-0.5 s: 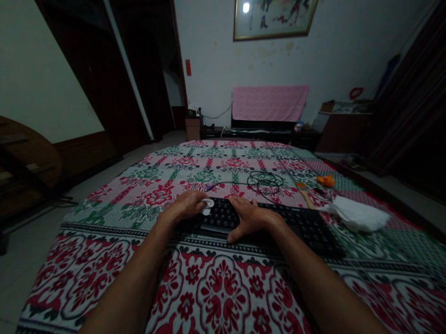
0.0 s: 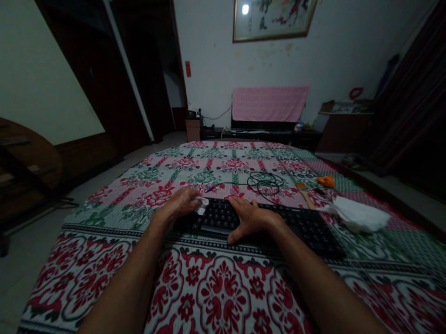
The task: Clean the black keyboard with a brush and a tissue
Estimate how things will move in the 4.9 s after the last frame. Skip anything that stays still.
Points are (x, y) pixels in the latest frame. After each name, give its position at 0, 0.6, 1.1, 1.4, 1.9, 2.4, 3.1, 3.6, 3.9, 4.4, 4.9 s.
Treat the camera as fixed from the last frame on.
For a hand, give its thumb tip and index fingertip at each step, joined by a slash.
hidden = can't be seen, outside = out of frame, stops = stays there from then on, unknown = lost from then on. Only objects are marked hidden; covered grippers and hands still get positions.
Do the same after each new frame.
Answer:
small crumpled white tissue: (202, 204) (202, 207) (200, 207) (210, 207) (213, 210) (207, 211) (195, 210) (189, 208) (191, 209) (195, 206) (185, 206)
left hand: (196, 203)/(200, 203) (198, 208)/(199, 209) (196, 208)/(195, 208) (205, 205)/(205, 206) (206, 208)/(209, 209) (200, 210)/(203, 210) (193, 210)/(195, 210) (188, 209)/(189, 210) (189, 209)/(192, 209) (188, 205)/(195, 204) (179, 205)/(187, 206)

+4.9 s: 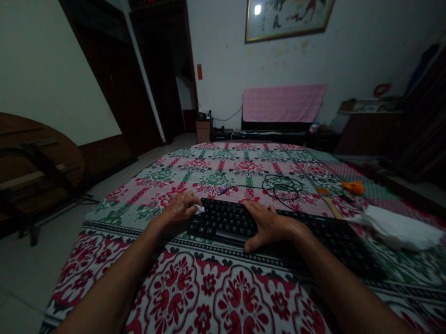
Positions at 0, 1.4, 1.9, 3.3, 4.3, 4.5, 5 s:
small crumpled white tissue: (199, 209) (195, 206) (199, 207) (200, 203) (198, 204) (203, 201) (206, 199)
black keyboard: (279, 232) hidden (280, 232) (270, 218) stops
left hand: (193, 207)/(201, 209) (193, 206)/(197, 207) (196, 208)/(199, 209) (196, 203)/(201, 203) (195, 204)/(200, 205) (197, 202)/(204, 202) (199, 200)/(207, 198)

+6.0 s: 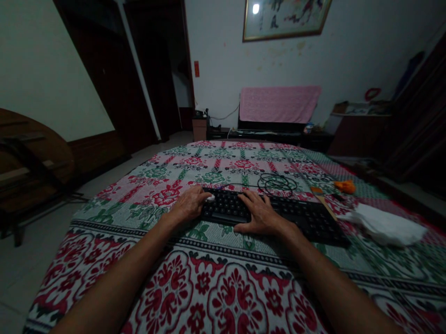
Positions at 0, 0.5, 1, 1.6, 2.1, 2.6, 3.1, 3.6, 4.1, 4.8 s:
small crumpled white tissue: (210, 198) (214, 199) (211, 203) (211, 204) (213, 206) (218, 208) (211, 207) (208, 209) (203, 210) (207, 214)
left hand: (203, 200)/(211, 196) (206, 201)/(214, 199) (203, 204)/(211, 203) (205, 203)/(212, 205) (207, 205)/(214, 207) (208, 207)/(215, 210) (201, 206)/(210, 209) (200, 208)/(207, 211) (197, 209)/(203, 214) (200, 212)/(206, 216)

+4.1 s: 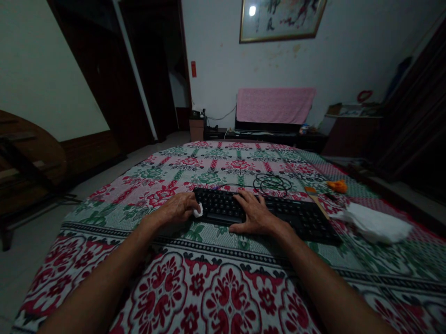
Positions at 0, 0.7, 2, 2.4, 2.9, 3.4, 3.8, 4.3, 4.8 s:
small crumpled white tissue: (199, 211) (203, 215) (198, 200) (201, 199) (199, 196) (194, 197) (195, 198) (194, 201) (190, 202)
left hand: (192, 209)/(199, 214) (195, 212)/(201, 216) (189, 202)/(197, 202) (191, 202)/(199, 201) (190, 199)/(198, 197) (186, 198)/(193, 198) (184, 200)/(193, 199) (183, 201)/(192, 202) (181, 203)/(190, 204)

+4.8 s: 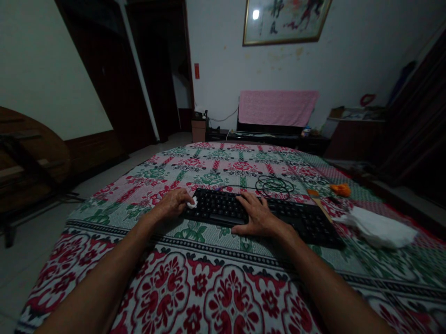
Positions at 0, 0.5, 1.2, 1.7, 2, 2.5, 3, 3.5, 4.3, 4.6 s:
left hand: (183, 204)/(192, 205) (185, 206)/(194, 208) (177, 200)/(187, 201) (187, 204)/(188, 208) (186, 208)/(193, 202) (191, 207)/(191, 208) (190, 210)/(189, 211) (192, 212)/(191, 211) (190, 210)/(191, 210) (193, 213)/(194, 213)

